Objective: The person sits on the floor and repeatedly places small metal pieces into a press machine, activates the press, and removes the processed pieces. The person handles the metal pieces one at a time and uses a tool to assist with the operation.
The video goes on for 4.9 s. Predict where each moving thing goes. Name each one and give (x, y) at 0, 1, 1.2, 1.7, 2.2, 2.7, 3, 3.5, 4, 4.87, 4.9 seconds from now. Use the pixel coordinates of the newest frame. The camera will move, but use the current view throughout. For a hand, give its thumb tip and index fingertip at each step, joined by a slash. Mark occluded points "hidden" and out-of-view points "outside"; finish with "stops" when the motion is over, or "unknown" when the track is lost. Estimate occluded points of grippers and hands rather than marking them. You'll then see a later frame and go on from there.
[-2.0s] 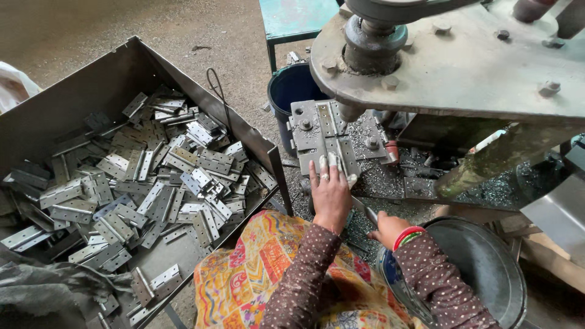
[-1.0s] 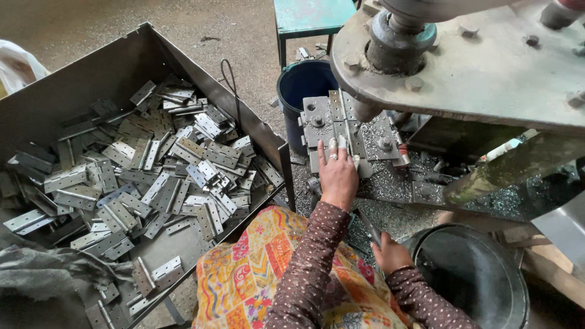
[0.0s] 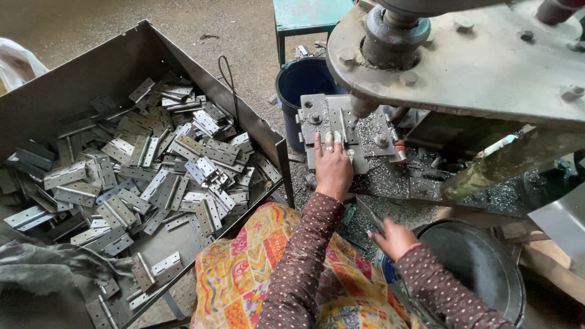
metal press lever handle: (375, 218) (378, 215) (378, 213) (379, 215) (379, 215) (377, 214) (371, 226) (371, 226) (372, 227) (385, 221) (387, 218)
steel hinge: (343, 125) (343, 118) (350, 154) (347, 149) (335, 152) (347, 144) (347, 143) (347, 133) (344, 125) (341, 115) (341, 115)
left hand: (346, 153)/(340, 148) (350, 149)/(341, 145) (357, 180)/(349, 175) (354, 161)/(352, 156) (333, 168)/(318, 152) (349, 162)/(344, 149) (349, 165)/(345, 151) (349, 157)/(344, 148) (343, 151)/(341, 146) (333, 170)/(325, 157) (318, 173)/(308, 162)
right hand: (369, 234)/(384, 227) (376, 226)/(390, 221) (388, 205)/(401, 192) (390, 203)/(403, 192) (392, 206)/(401, 196) (385, 217)/(394, 207) (366, 239)/(381, 226) (372, 238)/(384, 237) (370, 236)/(383, 234) (378, 235)/(390, 230) (381, 233)/(394, 228)

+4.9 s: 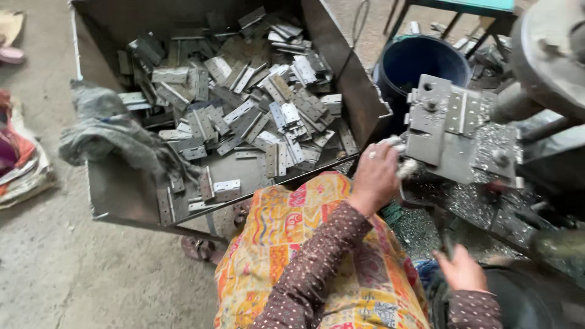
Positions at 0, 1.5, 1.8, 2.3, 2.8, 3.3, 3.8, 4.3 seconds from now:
metal press lever handle: (445, 238) (438, 229) (438, 232) (431, 234) (427, 236) (427, 238) (422, 238) (422, 241)
steel hinge: (463, 112) (463, 112) (464, 107) (465, 104) (466, 95) hidden hidden hidden
steel hinge: (275, 159) (448, 164) (449, 144) (450, 141) (452, 134) (453, 122) (454, 122) (459, 111)
left hand: (403, 164)/(397, 148) (447, 191)/(439, 164) (445, 165)/(440, 146) (445, 168)/(439, 154) (441, 166)/(436, 157) (439, 154)/(436, 145) (438, 155)/(435, 144) (444, 146)/(438, 139)
right hand: (433, 249)/(448, 250) (425, 239)/(444, 236) (427, 242)/(443, 240) (417, 246)/(435, 247) (417, 246)/(431, 251) (416, 247)/(430, 253) (414, 247)/(426, 247) (414, 247)/(427, 251)

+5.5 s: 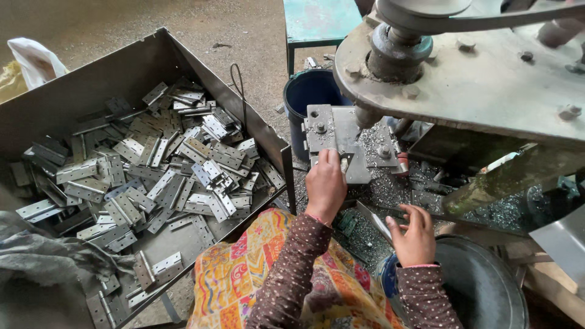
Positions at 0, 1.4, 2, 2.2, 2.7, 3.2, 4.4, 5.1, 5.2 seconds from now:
metal press lever handle: (379, 223) (379, 224) (380, 226) (379, 225) (377, 224) (381, 231) (380, 228) (395, 223) (396, 224)
steel hinge: (341, 163) (350, 151) (353, 157) (355, 170) (351, 154) (352, 150) (349, 130) stops
left hand: (340, 165)/(335, 158) (362, 186)/(353, 178) (360, 174)/(348, 163) (368, 190)/(351, 177) (357, 166)/(348, 153) (354, 172)/(350, 163) (351, 162)/(347, 166) (255, 203)/(237, 190) (241, 212)/(227, 200)
right hand: (388, 219)/(402, 206) (386, 225)/(395, 215) (386, 228)/(395, 218) (387, 227)/(395, 218) (383, 233)/(392, 225) (372, 247)/(387, 239) (375, 245)/(391, 238) (390, 238)/(406, 237) (391, 238)/(407, 240)

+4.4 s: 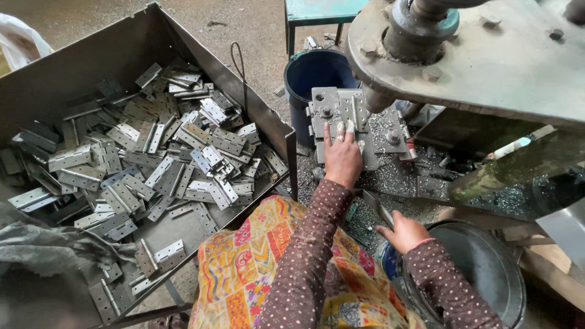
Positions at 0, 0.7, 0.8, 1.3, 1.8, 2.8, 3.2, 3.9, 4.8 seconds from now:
metal press lever handle: (383, 213) (398, 208) (400, 209) (396, 210) (382, 212) (383, 216) (379, 220) (378, 222) (375, 225)
steel hinge: (223, 193) (223, 193) (223, 193) (214, 182) (364, 146) (358, 140) (357, 136) (356, 135) (354, 119)
left hand: (355, 147)/(351, 150) (257, 189)/(238, 175) (242, 198)/(228, 186) (230, 184)/(233, 176) (357, 178)/(357, 153) (359, 163)/(352, 148) (359, 158)/(352, 146) (359, 159)/(353, 149) (354, 142)/(349, 133)
right hand: (377, 229)/(394, 223) (393, 223)/(409, 221) (395, 223)/(410, 224) (389, 224)/(403, 222) (374, 223)/(392, 220) (376, 228)/(394, 224) (375, 231)/(387, 228) (371, 234)/(383, 232) (374, 236)/(385, 232)

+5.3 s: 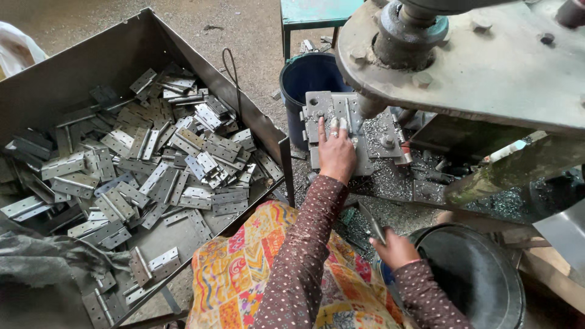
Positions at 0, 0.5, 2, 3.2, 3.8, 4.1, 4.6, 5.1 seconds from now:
metal press lever handle: (376, 227) (376, 212) (379, 217) (380, 222) (381, 219) (378, 230) (396, 218) (394, 218)
steel hinge: (347, 115) (351, 144) (351, 143) (351, 132) (349, 120) (350, 114) stops
left hand: (349, 140)/(344, 135) (356, 171)/(348, 163) (352, 167)/(347, 154) (351, 161)/(346, 157) (351, 152)/(347, 153) (357, 148)/(350, 144) (239, 195)/(231, 178) (231, 200)/(231, 194)
right hand: (372, 237)/(387, 233) (377, 218)/(389, 210) (387, 215)/(397, 208) (371, 236)/(389, 233) (372, 236)/(392, 231) (370, 237)/(384, 231) (389, 231)/(405, 231) (386, 233)/(401, 229)

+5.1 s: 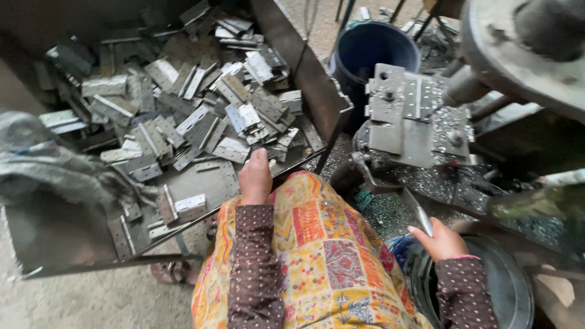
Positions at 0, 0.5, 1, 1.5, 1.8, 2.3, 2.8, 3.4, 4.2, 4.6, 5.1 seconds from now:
metal press lever handle: (421, 216) (406, 214) (405, 209) (396, 220) (406, 210) (406, 209) (404, 213) (406, 212) (407, 212) (406, 212) (395, 220)
steel hinge: (419, 98) (419, 98) (416, 92) (418, 89) (419, 81) (419, 76) hidden hidden hidden hidden hidden
steel hinge: (265, 164) (410, 138) (408, 130) (410, 127) (412, 119) (410, 113) (413, 104) (410, 107) (399, 141) (387, 145) (406, 129)
left hand: (264, 160)/(265, 153) (405, 171)/(411, 147) (400, 151)/(396, 135) (400, 151)/(399, 135) (405, 142)/(402, 133) (402, 138)/(398, 134) (403, 135)/(398, 130) (408, 137)/(397, 136) (407, 157)/(414, 144) (401, 170)/(384, 144) (401, 151)/(397, 132)
right hand: (410, 228)/(425, 228) (395, 223)/(413, 223) (397, 223)/(414, 221) (390, 228)/(400, 227) (395, 224)/(412, 223) (397, 225)/(413, 226) (392, 228)/(411, 228) (399, 222)/(413, 220) (402, 216)/(415, 210) (401, 216)/(413, 211) (390, 227)/(401, 225)

